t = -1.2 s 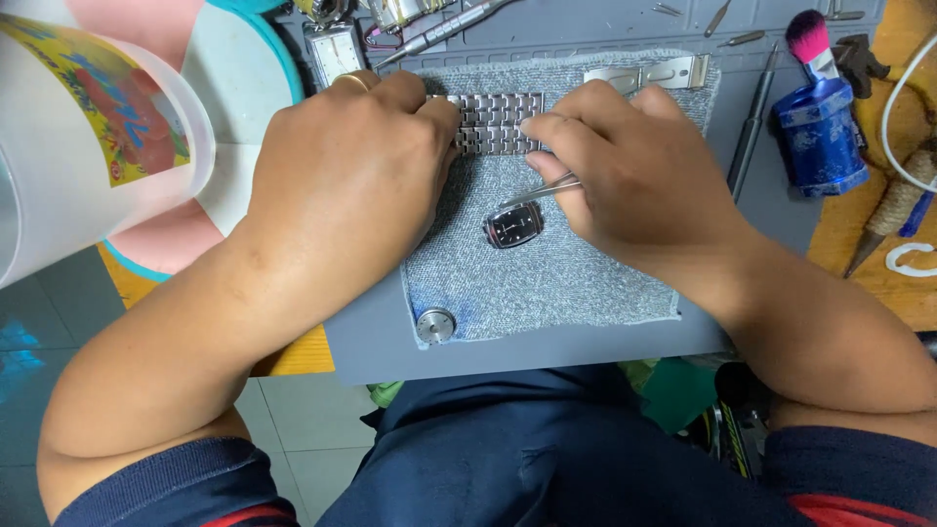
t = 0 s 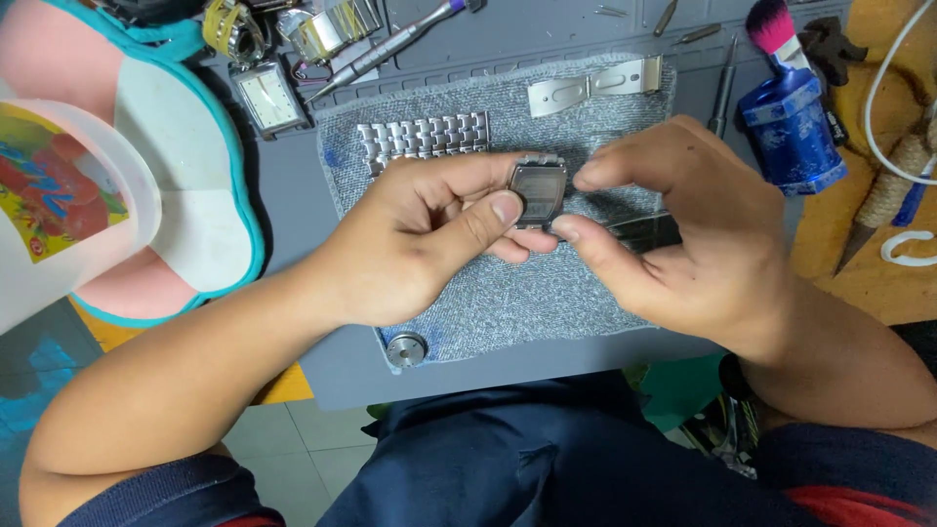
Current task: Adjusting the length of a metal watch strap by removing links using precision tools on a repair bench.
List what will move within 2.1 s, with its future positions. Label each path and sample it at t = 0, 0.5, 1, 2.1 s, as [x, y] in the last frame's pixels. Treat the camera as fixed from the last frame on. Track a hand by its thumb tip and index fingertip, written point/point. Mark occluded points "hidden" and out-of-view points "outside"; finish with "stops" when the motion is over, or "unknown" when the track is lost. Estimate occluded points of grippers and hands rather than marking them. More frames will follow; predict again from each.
silver watch case: [537, 192] [545, 192] [555, 230] [544, 217]
left hand: [515, 209]/[560, 176] [512, 210]/[566, 174] [523, 254]/[576, 172] [527, 244]/[563, 200]
right hand: [564, 210]/[591, 172] [585, 199]/[588, 168] [571, 242]/[602, 203] [794, 24]/[824, 19]

